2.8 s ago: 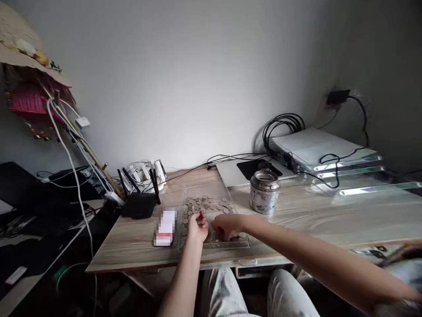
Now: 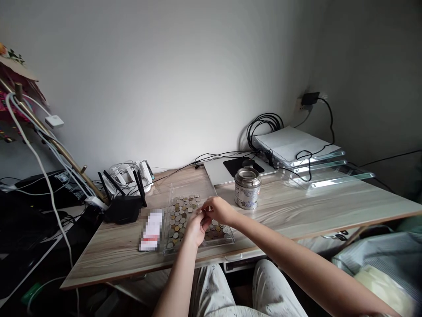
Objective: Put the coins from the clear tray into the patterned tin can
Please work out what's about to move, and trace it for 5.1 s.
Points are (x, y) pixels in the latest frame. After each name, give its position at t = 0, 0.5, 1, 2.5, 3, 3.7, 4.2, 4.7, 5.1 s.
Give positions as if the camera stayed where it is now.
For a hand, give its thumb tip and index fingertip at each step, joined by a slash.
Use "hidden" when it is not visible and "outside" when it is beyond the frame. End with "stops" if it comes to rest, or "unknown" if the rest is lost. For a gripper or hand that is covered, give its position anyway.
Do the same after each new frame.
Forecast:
small coin: (204, 210) (245, 173) hidden hidden hidden hidden hidden hidden hidden
small coin: hidden hidden hidden (206, 205) (247, 171) hidden hidden hidden hidden
left hand: (204, 211)/(204, 208) (204, 216)/(205, 209) (207, 210)/(206, 212) (204, 207)/(212, 214) (198, 209)/(204, 207) (196, 207)/(206, 208) (195, 206)/(206, 206) (194, 207)/(205, 205) (191, 206)/(203, 203)
right hand: (208, 212)/(201, 210) (251, 171)/(245, 172) (227, 184)/(223, 181) (206, 206)/(205, 208) (250, 170)/(247, 171) (210, 207)/(207, 206) (225, 182)/(225, 182) (233, 179)/(229, 178) (206, 217)/(205, 217)

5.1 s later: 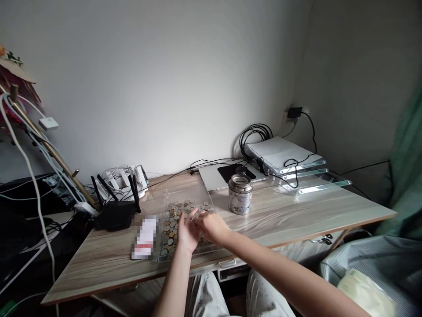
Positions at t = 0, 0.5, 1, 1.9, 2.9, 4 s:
handful of coins: hidden hidden hidden (180, 242) (194, 224) (194, 228)
small coin: (195, 222) (241, 178) hidden hidden hidden hidden
left hand: (186, 211)/(198, 208) (195, 214)/(202, 210) (182, 238)/(183, 222) (178, 250)/(184, 251) (190, 215)/(193, 213) (198, 215)/(197, 218)
right hand: (201, 221)/(200, 222) (242, 177)/(242, 179) (185, 241)/(182, 229) (221, 242)/(215, 243) (198, 223)/(196, 223) (232, 176)/(231, 176)

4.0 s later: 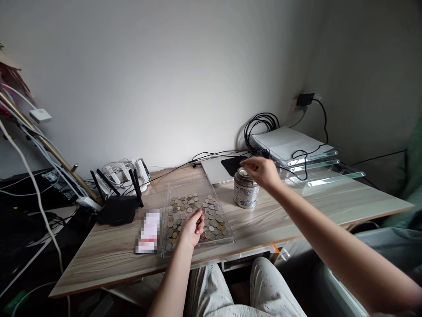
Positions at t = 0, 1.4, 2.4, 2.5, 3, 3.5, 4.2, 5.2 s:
small coin: hidden hidden hidden (204, 212) (248, 171) hidden hidden hidden
left hand: (203, 211)/(202, 213) (205, 212)/(205, 214) (206, 213)/(206, 214) (206, 213)/(206, 213) (204, 217)/(206, 211) (206, 212)/(205, 215) (208, 218)/(207, 215) (198, 214)/(201, 208)
right hand: (240, 170)/(238, 169) (211, 207)/(209, 202) (215, 200)/(214, 197) (207, 212)/(206, 210) (251, 170)/(249, 170) (209, 208)/(206, 205) (246, 170)/(246, 171) (250, 171)/(246, 172)

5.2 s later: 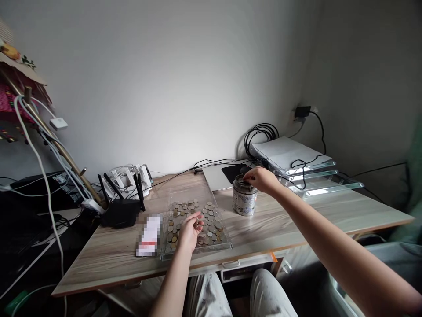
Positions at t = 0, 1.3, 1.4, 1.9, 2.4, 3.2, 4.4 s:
handful of coins: (197, 225) (203, 230) (203, 229) (203, 229) (203, 229) (205, 231) (202, 229)
small coin: hidden hidden hidden (211, 208) (243, 175) hidden hidden
left hand: (198, 218)/(200, 213) (211, 221)/(210, 224) (209, 219)/(209, 224) (210, 221)/(210, 223) (208, 219)/(210, 222) (207, 229)/(205, 215) (201, 215)/(206, 215)
right hand: (247, 178)/(244, 179) (243, 178)/(240, 179) (232, 186)/(229, 186) (215, 207)/(211, 206) (246, 177)/(241, 176) (242, 177)/(241, 178) (235, 180)/(232, 181)

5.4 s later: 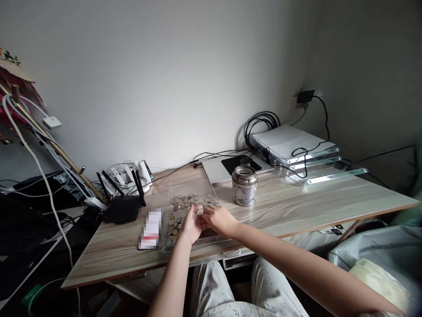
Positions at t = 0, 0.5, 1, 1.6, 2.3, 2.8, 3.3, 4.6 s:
handful of coins: hidden hidden hidden (193, 222) (198, 228) (196, 230) (193, 225) (204, 220)
small coin: (200, 216) (243, 171) hidden hidden hidden hidden hidden hidden
left hand: (193, 205)/(204, 205) (200, 208)/(208, 208) (195, 202)/(190, 194) (195, 230)/(197, 225) (198, 237)/(201, 236) (196, 238)/(200, 239) (196, 233)/(200, 226) (200, 206)/(204, 205)
right hand: (207, 217)/(207, 218) (245, 169)/(243, 171) (197, 219)/(194, 205) (212, 235)/(206, 230) (221, 232)/(215, 236) (218, 233)/(209, 237) (216, 233)/(209, 237) (203, 215)/(202, 212)

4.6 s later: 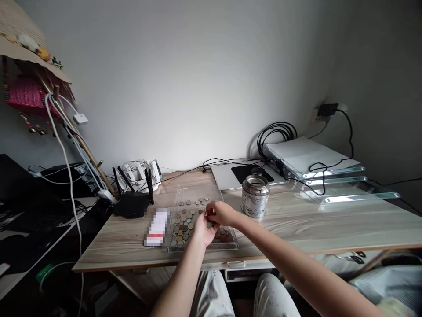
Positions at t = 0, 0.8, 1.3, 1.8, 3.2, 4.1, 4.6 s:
left hand: (207, 210)/(211, 209) (215, 216)/(217, 212) (210, 213)/(216, 211) (206, 211)/(214, 211) (215, 212)/(216, 216) (208, 209)/(216, 212) (208, 210)/(218, 210)
right hand: (210, 220)/(208, 217) (232, 194)/(231, 194) (239, 185)/(237, 185) (248, 180)/(246, 177) (217, 214)/(215, 215) (222, 209)/(218, 206) (252, 176)/(248, 176)

